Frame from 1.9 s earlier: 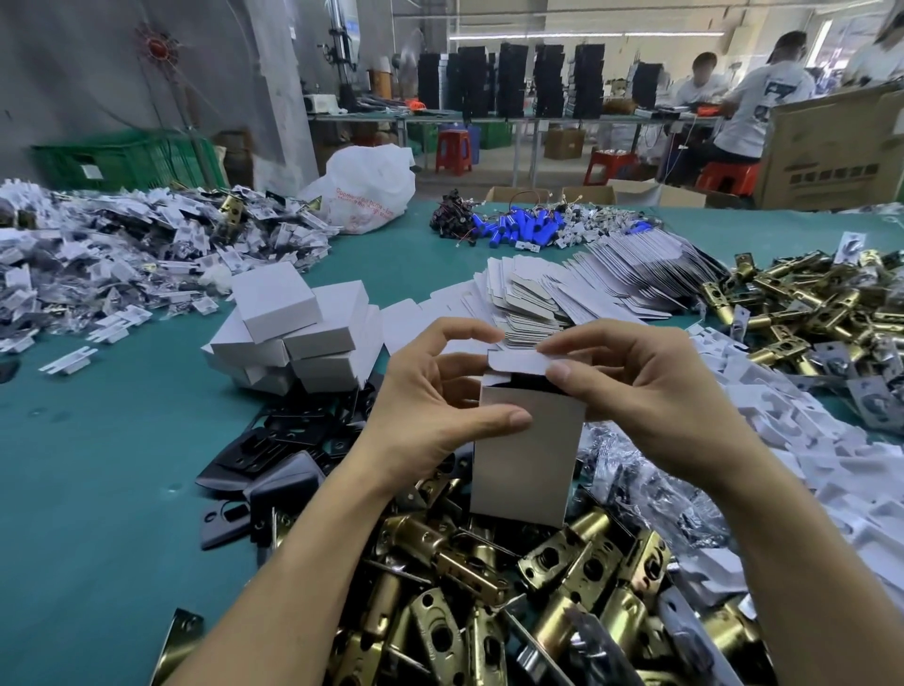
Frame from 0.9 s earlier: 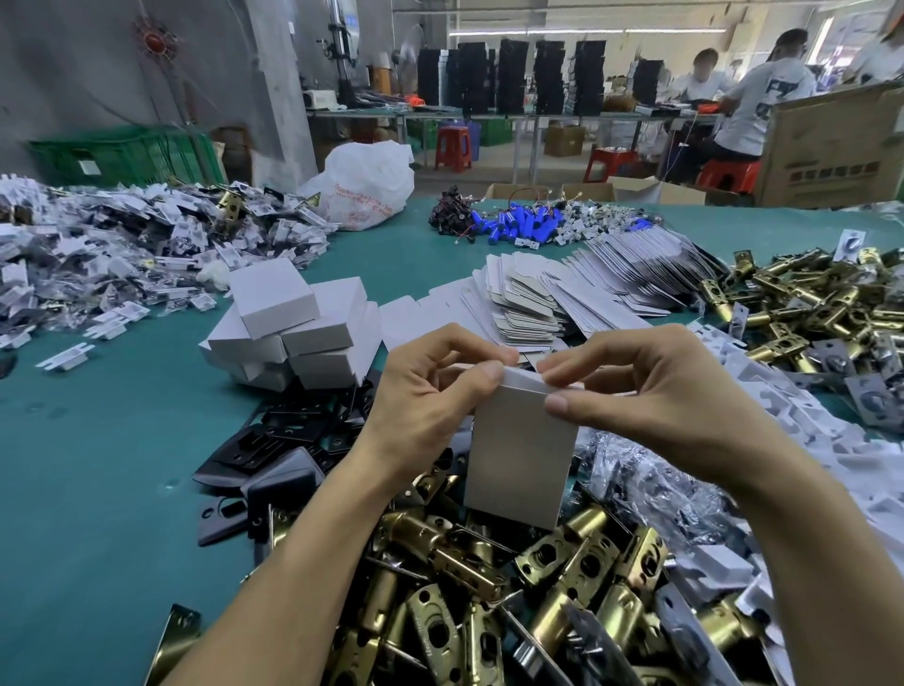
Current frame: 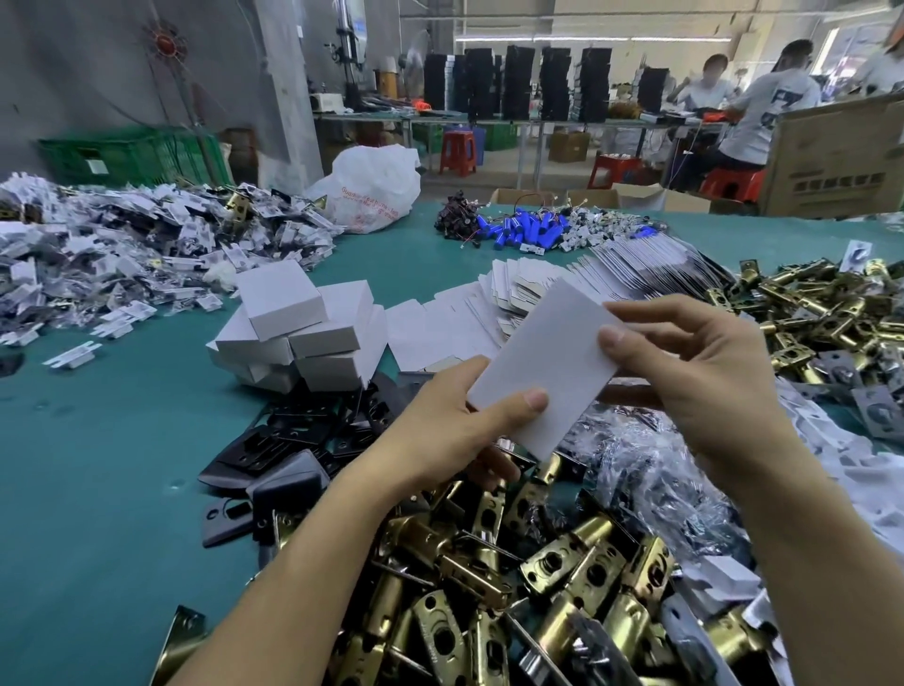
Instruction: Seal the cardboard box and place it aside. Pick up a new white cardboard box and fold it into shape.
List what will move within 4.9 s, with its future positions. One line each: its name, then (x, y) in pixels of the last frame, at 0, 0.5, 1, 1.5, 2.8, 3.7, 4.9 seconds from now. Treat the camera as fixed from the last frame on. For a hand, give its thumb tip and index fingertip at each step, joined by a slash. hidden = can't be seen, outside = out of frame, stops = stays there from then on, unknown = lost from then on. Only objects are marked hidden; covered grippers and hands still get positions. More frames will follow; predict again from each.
white cardboard box: (548, 368) (400, 288) (340, 289) stops
white cardboard box: hidden hidden hidden hidden hidden (554, 325) (557, 359)
left hand: (546, 397)/(525, 382) (412, 292)/(409, 311) (349, 283)/(354, 299) (416, 282)/(402, 291) (565, 385)/(573, 387) (588, 406)/(489, 267) (547, 447)/(521, 289)
right hand: (610, 339)/(606, 316) (530, 389)/(520, 351) (513, 404)/(500, 376) (513, 421)/(502, 397) (571, 363)/(553, 376) (513, 456)/(506, 438) (569, 352)/(567, 344)

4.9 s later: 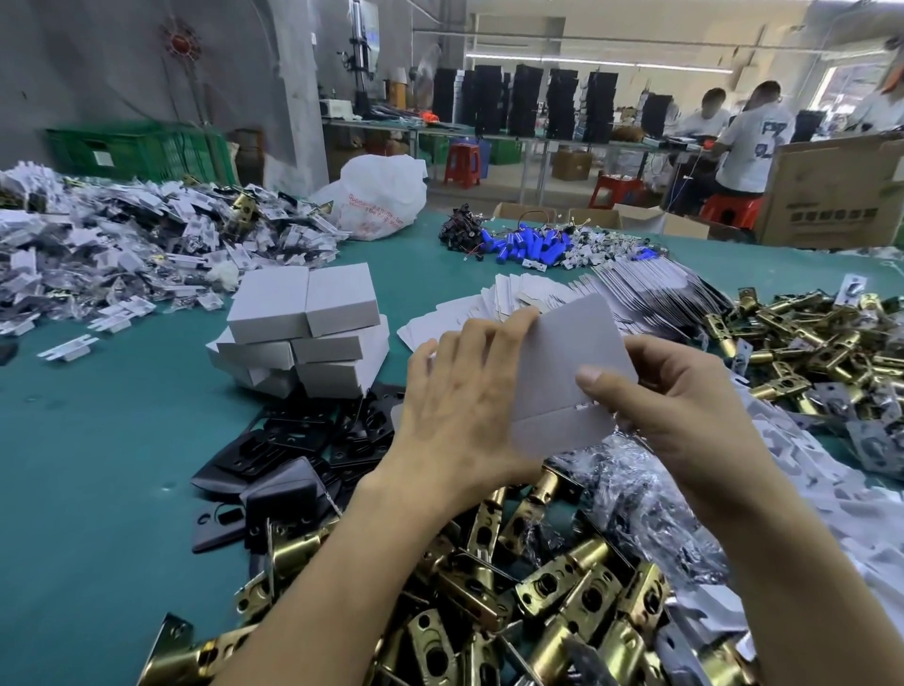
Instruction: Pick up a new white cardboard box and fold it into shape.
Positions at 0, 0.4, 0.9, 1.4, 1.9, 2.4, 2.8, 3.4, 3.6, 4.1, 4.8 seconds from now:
white cardboard box: (561, 379) (538, 391) (528, 389) (534, 410) (531, 418) (550, 406) (541, 419) (551, 437) (550, 437) (566, 451) (557, 446)
left hand: (546, 466)/(528, 308) (577, 444)/(587, 314) (570, 447)/(553, 355) (555, 417)/(562, 369) (558, 358)/(553, 336) (549, 350)/(501, 267) (533, 353)/(534, 330) (564, 376)/(523, 345) (558, 379)/(522, 347) (599, 407)/(561, 352) (591, 399)/(545, 313)
right hand: (574, 373)/(572, 364) (597, 328)/(563, 327) (603, 370)/(569, 377) (552, 371)/(588, 304) (575, 391)/(563, 297) (588, 384)/(581, 296) (563, 404)/(572, 339) (606, 372)/(626, 271) (607, 374)/(616, 321) (607, 359)/(619, 360) (607, 363)/(602, 339)

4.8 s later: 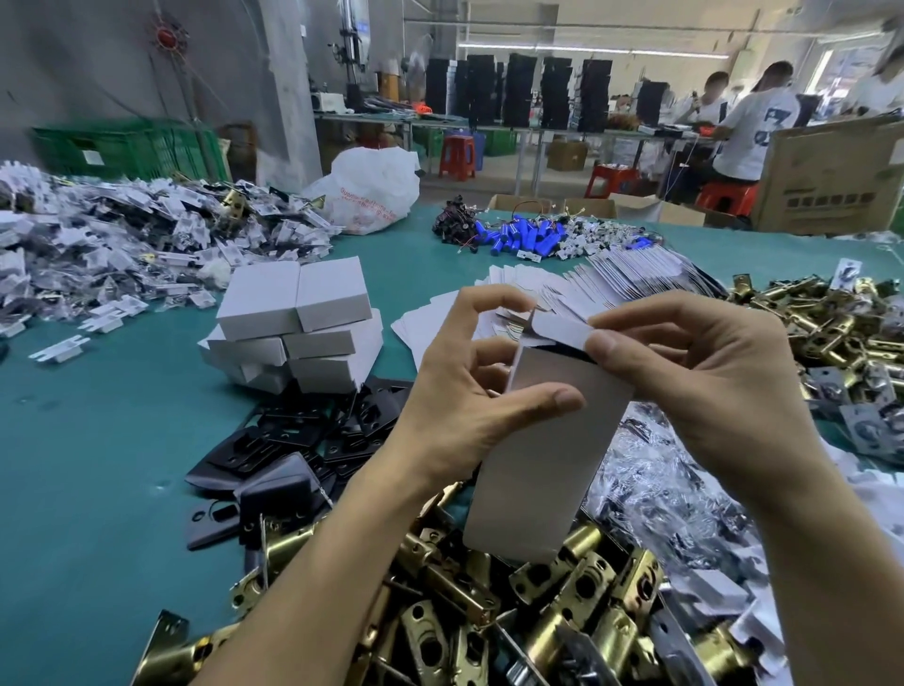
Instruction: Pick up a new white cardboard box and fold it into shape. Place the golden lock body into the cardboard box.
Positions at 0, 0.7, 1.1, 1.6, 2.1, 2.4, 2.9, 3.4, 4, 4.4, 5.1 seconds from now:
white cardboard box: (548, 436) (540, 433) (534, 424) (544, 366) (501, 366) (533, 374) (499, 349) (453, 336) (450, 339) (472, 360) (552, 424)
golden lock body: (481, 505) (481, 505) (481, 505) (481, 505) (481, 505) (481, 505) (481, 505) (477, 498) (475, 504) (546, 367) (587, 315)
left hand: (581, 387)/(534, 302) (574, 365)/(552, 315) (543, 348)/(538, 328) (555, 331)/(534, 288) (495, 330)/(505, 332) (522, 359)/(524, 317) (514, 339)/(495, 304) (463, 314)/(447, 305) (453, 312)/(445, 305) (487, 344)/(476, 328) (555, 422)/(572, 384)
right hand: (596, 351)/(591, 327) (591, 376)/(575, 350) (587, 386)/(563, 341) (566, 384)/(581, 288) (490, 448)/(501, 362) (530, 336)/(568, 264) (541, 358)/(521, 343) (492, 486)/(445, 471) (484, 474)/(458, 475) (566, 387)/(557, 358) (594, 334)/(648, 237)

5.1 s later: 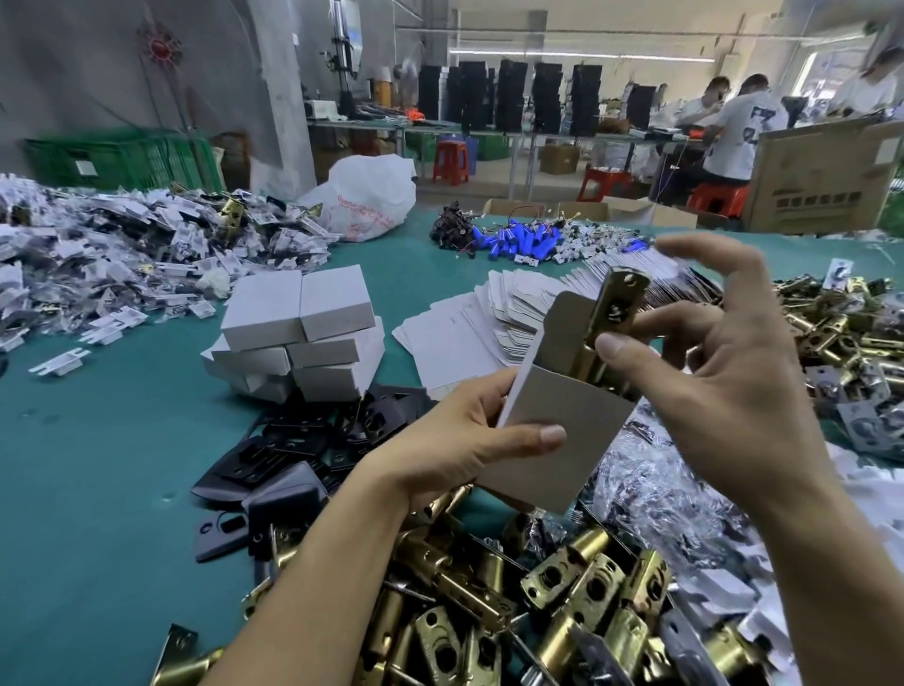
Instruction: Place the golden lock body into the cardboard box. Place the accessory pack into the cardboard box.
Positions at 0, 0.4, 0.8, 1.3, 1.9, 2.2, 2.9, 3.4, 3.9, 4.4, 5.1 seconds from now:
white cardboard box: (559, 429) (548, 410) (534, 393) (509, 369) (525, 391) (527, 395) (532, 405) (544, 416) (527, 406) (529, 418) (545, 441)
small white plastic piece: hidden hidden hidden hidden hidden hidden hidden (642, 321) (680, 286) (642, 323) (600, 394)
left hand: (562, 426)/(578, 389) (557, 406)/(568, 369) (533, 379)/(536, 352) (539, 391)/(521, 348) (546, 410)/(529, 356) (551, 413)/(531, 362) (552, 424)/(536, 373) (554, 437)/(553, 406) (533, 446)/(562, 392) (543, 470)/(537, 419) (553, 499)/(556, 444)
right hand: (600, 340)/(651, 245) (566, 352)/(562, 321) (633, 347)/(620, 303) (714, 462)/(680, 424) (715, 462)/(706, 435) (705, 464)/(700, 440) (710, 445)/(701, 378) (636, 337)/(644, 284) (688, 309)/(703, 262) (660, 319)/(653, 290) (608, 373)/(577, 401)

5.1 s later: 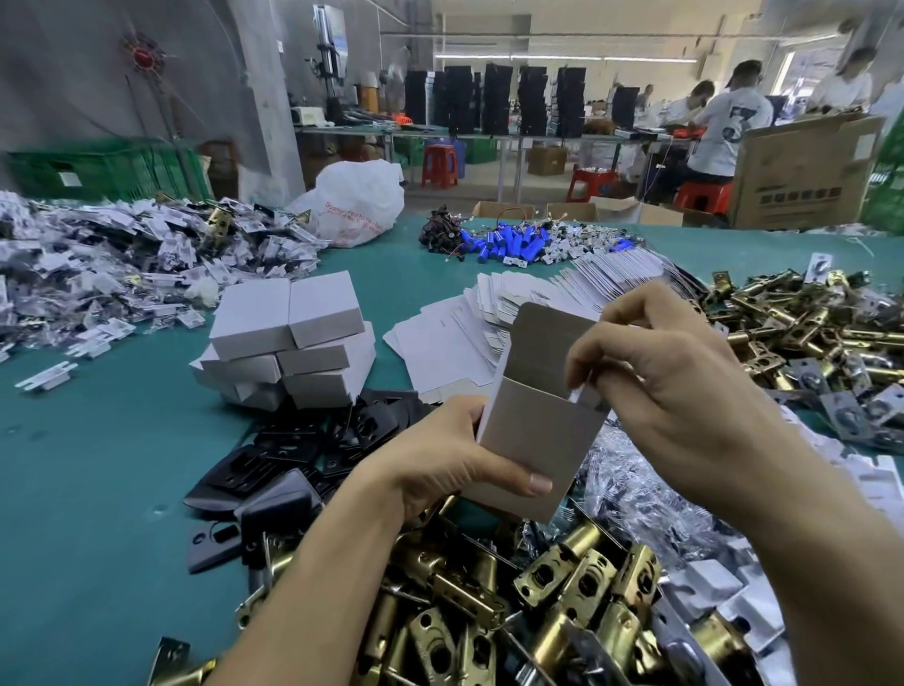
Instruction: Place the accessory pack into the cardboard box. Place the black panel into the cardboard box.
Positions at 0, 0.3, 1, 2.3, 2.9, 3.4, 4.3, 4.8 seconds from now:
white cardboard box: (534, 440) (533, 437) (528, 399) (546, 392) (529, 398) (519, 407) (491, 366) (519, 400)
black metal panel: hidden hidden hidden (463, 314) (528, 338) hidden hidden hidden
clear accessory pack of screws: hidden hidden hidden hidden hidden hidden (613, 418) (618, 338)
left hand: (543, 498)/(546, 443) (546, 491)/(536, 432) (514, 488)/(500, 395) (454, 307)/(448, 304) (506, 325)/(519, 302) (490, 327)/(498, 332) (510, 369)/(495, 355) (529, 414)/(526, 391)
right hand: (591, 371)/(562, 399) (604, 358)/(554, 354) (521, 445)/(511, 396) (534, 435)/(532, 395) (513, 439)/(509, 398) (502, 445)/(501, 400) (590, 433)/(592, 401) (635, 327)/(627, 294)

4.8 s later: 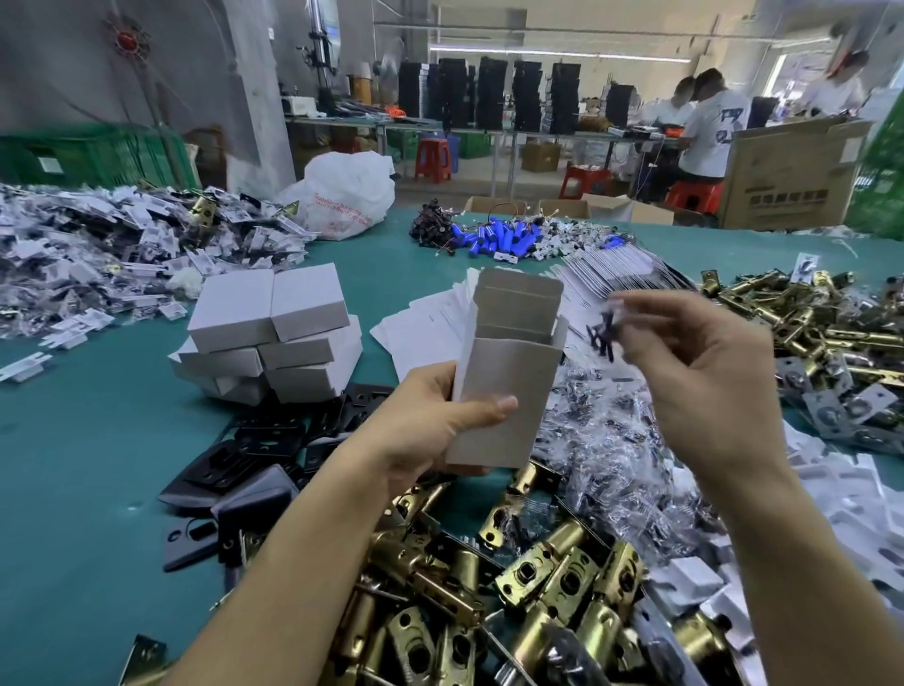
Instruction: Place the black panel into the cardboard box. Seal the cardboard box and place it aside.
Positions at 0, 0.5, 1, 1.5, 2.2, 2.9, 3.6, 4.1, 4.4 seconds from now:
white cardboard box: (503, 396) (521, 442) (521, 424) (514, 418) (523, 387) (531, 414) (535, 419) stops
clear accessory pack of screws: (603, 334) (528, 373) hidden hidden hidden hidden hidden hidden hidden
left hand: (513, 410)/(511, 387) (525, 460)/(539, 431) (525, 443)/(539, 410) (520, 438)/(531, 397) (519, 379)/(504, 288) (521, 386)/(527, 314) (528, 400)/(521, 312) (531, 398)/(527, 304) (526, 397)/(530, 310)
right hand: (621, 323)/(613, 289) (548, 372)/(537, 373) (529, 390)/(513, 356) (533, 395)/(513, 375) (562, 353)/(556, 312) (590, 340)/(580, 298) (569, 351)/(571, 331) (578, 349)/(574, 337) (576, 356)/(573, 350)

